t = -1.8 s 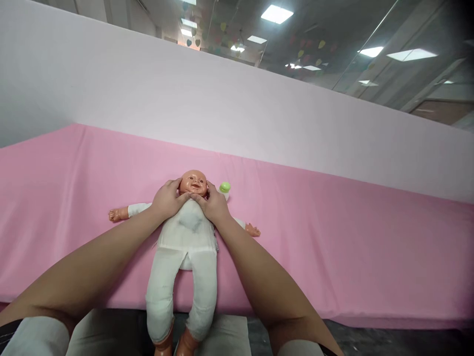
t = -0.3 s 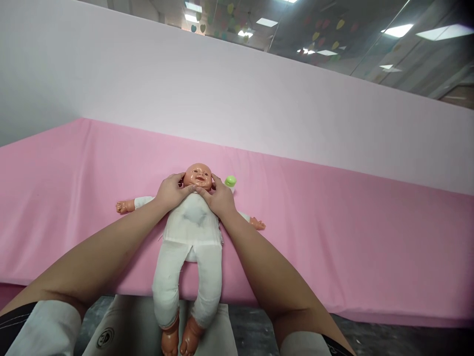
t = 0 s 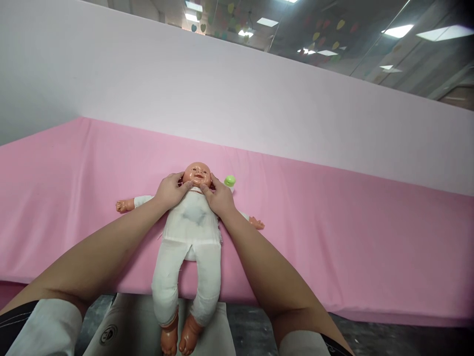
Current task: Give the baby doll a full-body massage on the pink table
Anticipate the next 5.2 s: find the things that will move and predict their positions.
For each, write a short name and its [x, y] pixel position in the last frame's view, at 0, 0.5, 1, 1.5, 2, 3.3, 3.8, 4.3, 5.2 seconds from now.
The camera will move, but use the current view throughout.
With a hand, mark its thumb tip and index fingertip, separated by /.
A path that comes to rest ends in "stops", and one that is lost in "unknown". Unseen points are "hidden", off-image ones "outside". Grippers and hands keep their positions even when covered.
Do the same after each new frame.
left hand: [193, 181]/[190, 177] [194, 183]/[189, 173] [187, 177]/[187, 173] [196, 185]/[189, 169] [190, 178]/[188, 170] [184, 175]/[186, 169] [228, 175]/[230, 185] [207, 171]/[216, 177] [172, 165]/[202, 172]
right hand: [201, 184]/[208, 173] [199, 186]/[208, 175] [208, 181]/[209, 174] [198, 187]/[207, 177] [204, 183]/[207, 178] [214, 182]/[210, 179] [234, 186]/[226, 173] [231, 183]/[226, 172] [165, 233]/[170, 188]

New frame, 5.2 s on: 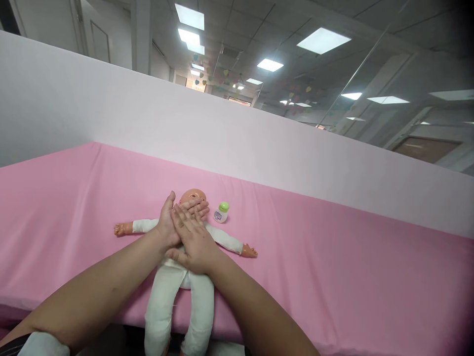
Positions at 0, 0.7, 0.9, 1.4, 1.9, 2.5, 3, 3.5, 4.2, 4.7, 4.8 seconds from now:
baby doll in white outfit: [187, 259] [187, 259] [187, 259] [187, 259] [187, 255] stops
left hand: [175, 190]/[201, 198] [176, 192]/[202, 200] [171, 188]/[197, 196] [172, 190]/[200, 198] [183, 198]/[192, 204] [186, 221]/[190, 214] [199, 270]/[214, 266] [189, 236]/[196, 223] [187, 228]/[190, 217] [198, 293]/[219, 289] [199, 285]/[218, 271]
right hand: [163, 255]/[171, 210] [165, 254]/[174, 210] [171, 244]/[179, 208] [163, 267]/[171, 213] [183, 245]/[178, 227] [181, 308]/[169, 262] [206, 230]/[201, 218] [207, 229]/[201, 219] [192, 257]/[186, 229] [207, 227]/[204, 219] [207, 228]/[204, 219]

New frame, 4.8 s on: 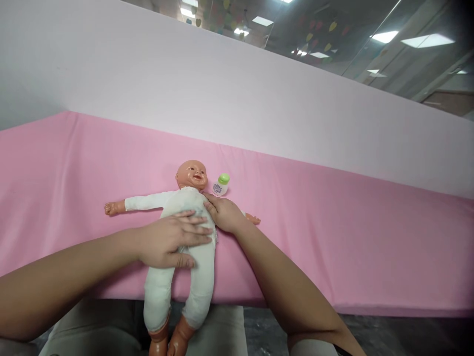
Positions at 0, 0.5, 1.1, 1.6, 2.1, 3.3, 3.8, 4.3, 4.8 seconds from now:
left hand: [196, 263]/[217, 247] [180, 200]/[185, 191] [183, 204]/[188, 190] [195, 270]/[216, 239] [179, 195]/[183, 191] [144, 194]/[141, 182] [134, 188]/[129, 179] [133, 180]/[132, 175] [134, 177]/[133, 175]
right hand: [204, 202]/[200, 193] [191, 233]/[180, 218] [193, 221]/[187, 199] [207, 201]/[202, 193] [184, 256]/[168, 234] [236, 214]/[234, 203] [240, 211]/[244, 205] [248, 200]/[247, 197] [248, 193]/[246, 194]

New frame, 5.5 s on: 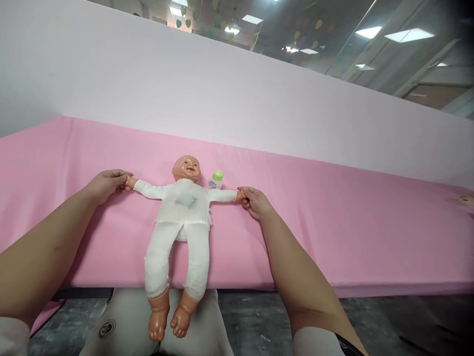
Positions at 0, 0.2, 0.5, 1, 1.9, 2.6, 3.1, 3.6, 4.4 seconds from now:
left hand: [133, 179]/[132, 176] [133, 182]/[132, 176] [133, 178]/[129, 179] [132, 181]/[132, 176] [133, 182]/[133, 176] [132, 180]/[133, 176] [133, 177]/[132, 178] [134, 180]/[131, 179] [143, 182]/[141, 175]
right hand: [241, 188]/[240, 190] [239, 195]/[239, 191] [238, 195]/[242, 194] [239, 196]/[238, 191] [238, 195]/[238, 191] [239, 192]/[238, 188] [241, 185]/[241, 193] [236, 195]/[239, 193] [229, 192]/[231, 190]

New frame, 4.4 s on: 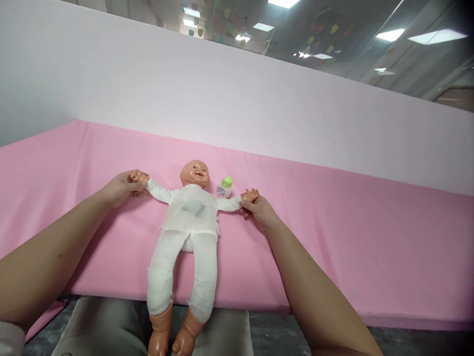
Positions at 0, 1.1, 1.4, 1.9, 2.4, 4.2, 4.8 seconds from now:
left hand: [150, 185]/[149, 178] [155, 187]/[150, 184] [168, 202]/[169, 191] [168, 196]/[166, 190] [164, 191]/[160, 185] unknown
right hand: [239, 200]/[241, 198] [237, 202]/[245, 189] [231, 206]/[241, 188] [232, 200]/[239, 185] [237, 200]/[246, 186] [241, 195]/[250, 182] [230, 209]/[238, 193]

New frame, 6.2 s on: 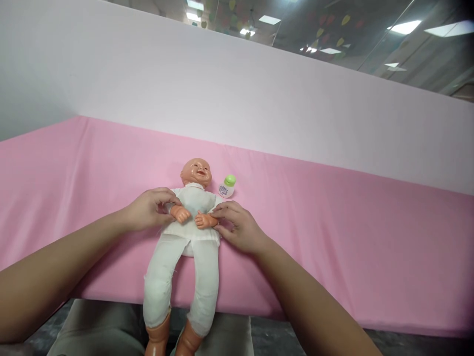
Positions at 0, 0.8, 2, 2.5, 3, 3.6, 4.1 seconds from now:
left hand: [177, 216]/[181, 208] [153, 185]/[150, 182] [150, 186]/[148, 172] [167, 218]/[183, 208] [170, 247]/[184, 225] [175, 238]/[186, 224] [173, 228]/[189, 220]
right hand: [216, 225]/[210, 217] [243, 199]/[251, 189] [241, 199]/[246, 192] [239, 195]/[243, 196] [244, 189]/[259, 184] [231, 192]/[242, 178] [239, 190]/[251, 181]

